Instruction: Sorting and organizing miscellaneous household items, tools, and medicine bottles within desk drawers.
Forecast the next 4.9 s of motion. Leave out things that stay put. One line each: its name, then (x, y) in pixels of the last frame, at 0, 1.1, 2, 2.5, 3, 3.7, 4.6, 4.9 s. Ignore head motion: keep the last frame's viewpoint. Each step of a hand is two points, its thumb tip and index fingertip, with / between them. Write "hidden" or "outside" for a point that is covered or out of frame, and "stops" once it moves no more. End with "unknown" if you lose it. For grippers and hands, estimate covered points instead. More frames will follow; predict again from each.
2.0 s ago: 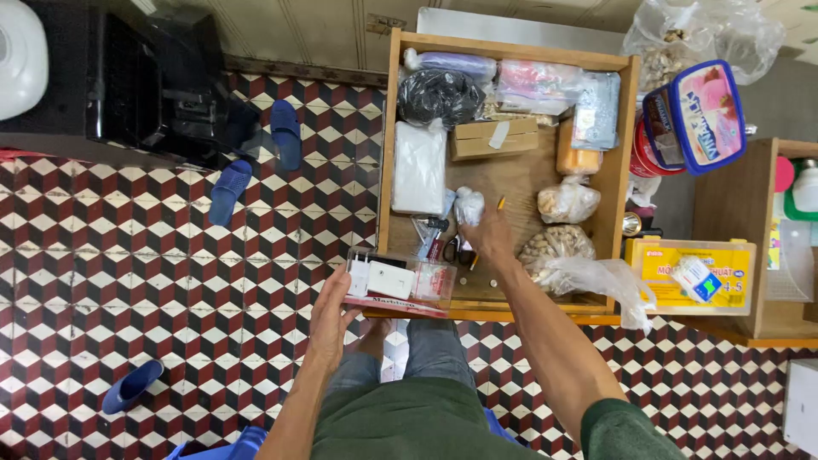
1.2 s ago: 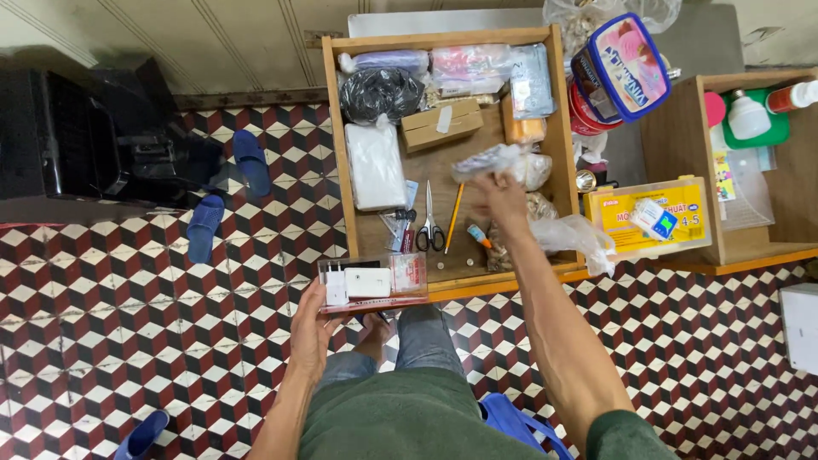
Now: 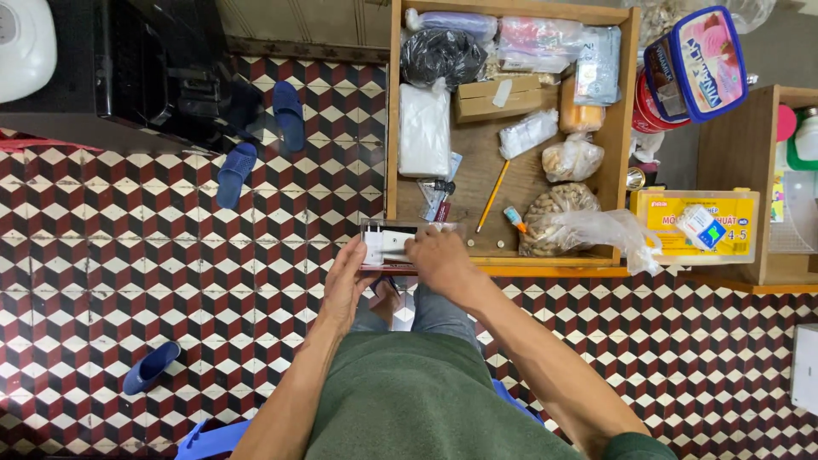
black-handled scissors: (412, 252) (416, 248) (392, 257) (397, 258) (416, 250) (422, 248) stops
slim dark red item: (442, 212) hidden (403, 230) (397, 229) (396, 228) (401, 228) stops
right hand: (423, 252)/(414, 251) (450, 213)/(454, 211) (416, 229)/(411, 231) (414, 246)/(400, 234) (509, 227)/(505, 222) (488, 236)/(490, 238) (472, 237)/(485, 237) (495, 223)/(486, 219)

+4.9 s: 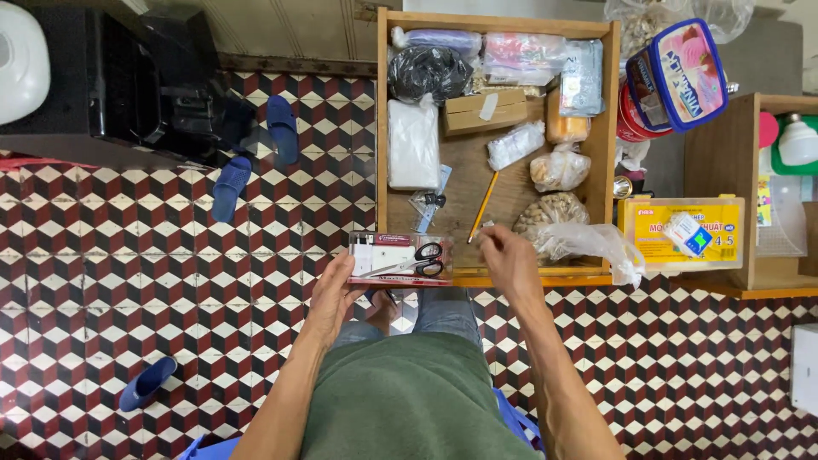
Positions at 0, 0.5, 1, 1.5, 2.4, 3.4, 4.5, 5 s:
small glue tube with orange cap: (491, 233) (491, 233) (485, 235) (395, 249) (382, 237) (376, 238) stops
small black clip: (435, 199) (435, 199) (435, 199) (435, 199) (435, 199) (435, 199) (424, 245) (424, 245)
right hand: (484, 240)/(475, 235) (513, 232)/(511, 227) (482, 230)/(494, 217) (403, 243)/(412, 238) (398, 235)/(403, 241) (455, 203)/(454, 196) (442, 244)/(439, 225) (415, 191)/(447, 196)

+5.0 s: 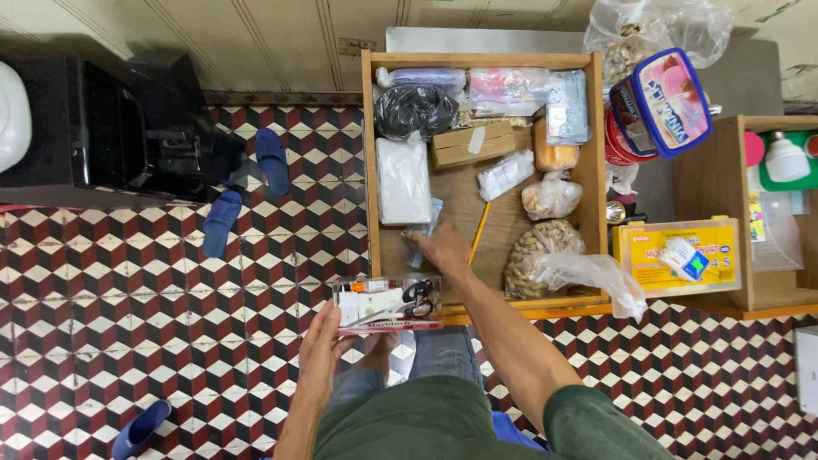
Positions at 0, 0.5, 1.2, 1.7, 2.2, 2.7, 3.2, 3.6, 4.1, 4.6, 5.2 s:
clear plastic box with red label: (387, 303) (384, 301) (386, 301) (385, 296) (385, 297) (382, 296) (398, 290) (513, 267) (649, 241) (712, 251) (710, 252)
black-handled scissors: (403, 305) (399, 302) (401, 301) (402, 298) (402, 299) (397, 297) (413, 294) (536, 279) (675, 252) (727, 258) hidden
slim dark red item: hidden hidden hidden hidden hidden hidden (401, 268) (517, 245) (651, 218) (678, 226) (707, 234)
small glue tube with orange cap: (369, 286) (365, 284) (367, 281) (367, 277) (368, 279) (365, 277) (381, 267) (501, 241) (635, 215) (695, 231) (697, 241)
small black clip: (421, 289) (417, 288) (416, 287) (415, 284) (416, 288) (414, 286) (425, 279) (525, 266) (624, 237) hidden hidden
light blue ruler: (426, 231) (434, 216) (452, 241) (476, 215) (432, 214) (448, 215) (495, 241) (657, 295) (678, 243) (780, 231) (686, 250)
yellow pencil: (478, 235) (478, 235) (478, 235) (477, 212) (426, 201) (436, 207) stops
left hand: (334, 315)/(337, 301) (331, 310)/(331, 302) (332, 307)/(333, 299) (328, 304)/(331, 295) (327, 304)/(329, 297) (326, 300)/(329, 294) (344, 292)/(340, 283) (453, 252)/(454, 247) (595, 229)/(581, 222) (681, 241)/(635, 238) (669, 265)/(642, 244)
right hand: (409, 234)/(441, 235) (434, 235)/(448, 225) (448, 247)/(455, 243) (467, 229)/(477, 220) (424, 217)/(446, 196) (444, 224)/(448, 215) (495, 250)/(497, 246) (659, 306)/(665, 294) (672, 260)/(670, 255) (780, 253)/(785, 245) (694, 269)/(689, 267)

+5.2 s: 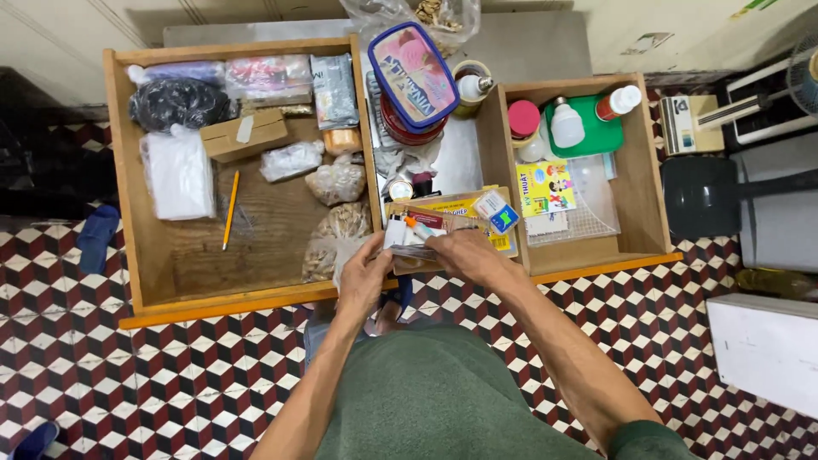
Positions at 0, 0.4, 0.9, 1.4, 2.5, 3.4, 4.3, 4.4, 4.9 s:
small glue tube with orange cap: (418, 227) (422, 229) (425, 232) (426, 230) (426, 230) (432, 238) stops
light blue ruler: (435, 236) (428, 251) (427, 254) (425, 252) (430, 256) stops
yellow pencil: (230, 210) (230, 210) (230, 210) (230, 210) (230, 210) (230, 210) (236, 206) (237, 208) (329, 203)
clear plastic protractor: (242, 221) (242, 221) (242, 221) (242, 221) (242, 221) (242, 221) (254, 225) (260, 222) (347, 216)
left hand: (389, 254)/(380, 234) (391, 250)/(383, 235) (403, 239)/(384, 235) (393, 232)/(392, 233) (407, 244)/(388, 232) (261, 224)/(257, 220) (250, 214)/(233, 224) (248, 209)/(234, 212) (339, 216)/(347, 210)
right hand: (440, 255)/(435, 254) (450, 260)/(442, 255) (458, 258)/(447, 257) (457, 252)/(451, 249) (455, 262)/(449, 267) (438, 282)/(440, 253) (267, 272)/(270, 241) (273, 268)/(279, 242) (342, 237)/(349, 220)

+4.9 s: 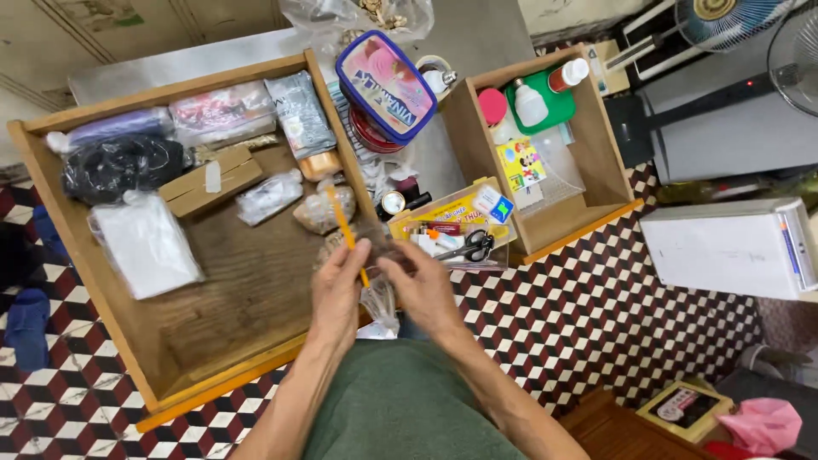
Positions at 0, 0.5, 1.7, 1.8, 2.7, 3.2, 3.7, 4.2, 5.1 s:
clear plastic box with red label: (456, 245) (456, 245) (483, 249) (475, 248) (458, 252) (456, 247) (468, 247) (411, 262) (213, 287)
black-handled scissors: (465, 250) (465, 250) (489, 256) (489, 255) (473, 258) (473, 256) (485, 256) (430, 276) (214, 306)
slim dark red item: (444, 227) (444, 227) (453, 233) (453, 232) (439, 230) (436, 229) (443, 227) (371, 240) (243, 263)
small glue tube with orange cap: (442, 238) (442, 238) (448, 242) (448, 241) (434, 233) (431, 236) (438, 235) (383, 223) (232, 259)
yellow pencil: (348, 234) (407, 244) (501, 245) (493, 249) (468, 251) (472, 251) (485, 248) (420, 266) (200, 288)
clear plastic protractor: (369, 243) (435, 265) hidden hidden hidden hidden hidden hidden hidden
left hand: (362, 245)/(362, 236) (402, 253)/(408, 249) (452, 258)/(452, 228) (442, 272)/(427, 245) (414, 255)/(401, 252) (413, 257)/(404, 250) (428, 256)/(412, 248) (424, 281)/(364, 272) (214, 303)/(197, 279)
right hand: (375, 266)/(376, 247) (480, 258)/(476, 250) (528, 223)/(521, 211) (524, 228)/(514, 218) (497, 248)/(499, 219) (495, 245)/(485, 229) (501, 243)/(489, 228) (458, 251)/(448, 244) (246, 310)/(256, 292)

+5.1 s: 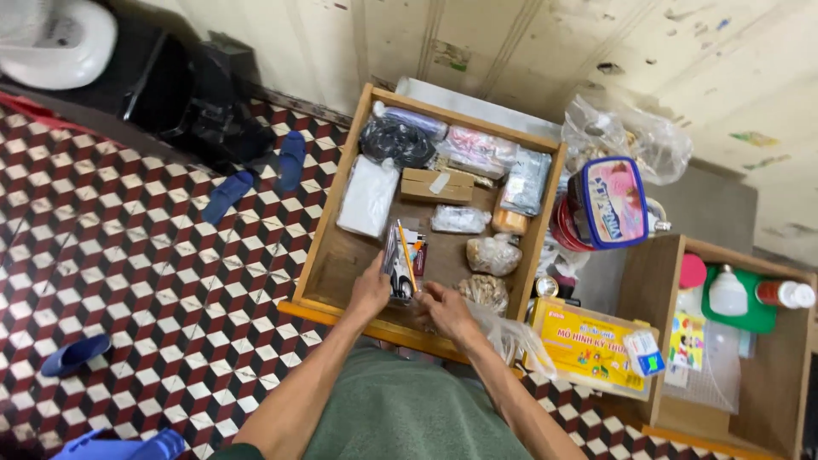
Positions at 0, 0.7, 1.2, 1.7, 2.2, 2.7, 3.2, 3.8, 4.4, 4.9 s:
clear plastic box with red label: (406, 262) (414, 249) (404, 266) (428, 228) (443, 206) stops
small white plastic-wrapped packet: (459, 218) (459, 218) (461, 222) (462, 217) (488, 221) (492, 209) (482, 218) (491, 208) stops
black-handled scissors: (399, 276) (404, 256) hidden hidden hidden hidden hidden (428, 202) stops
yellow pencil: (408, 258) (413, 262) (405, 280) (435, 244) (445, 217) (441, 217) stops
left hand: (389, 272)/(386, 247) (410, 286)/(395, 236) (373, 299)/(397, 252) (408, 255)/(438, 219) (410, 222)/(443, 188) (408, 224)/(436, 190) (411, 222)/(438, 186) (500, 290)/(516, 266) (619, 348)/(633, 326) (629, 366)/(647, 334)
right hand: (415, 295)/(421, 286) (453, 302)/(456, 296) (460, 236)/(461, 217) (473, 236)/(478, 206) (486, 233)/(499, 220) (488, 230)/(495, 214) (466, 251)/(476, 231) (562, 309)/(565, 294) (608, 403)/(619, 381) outside

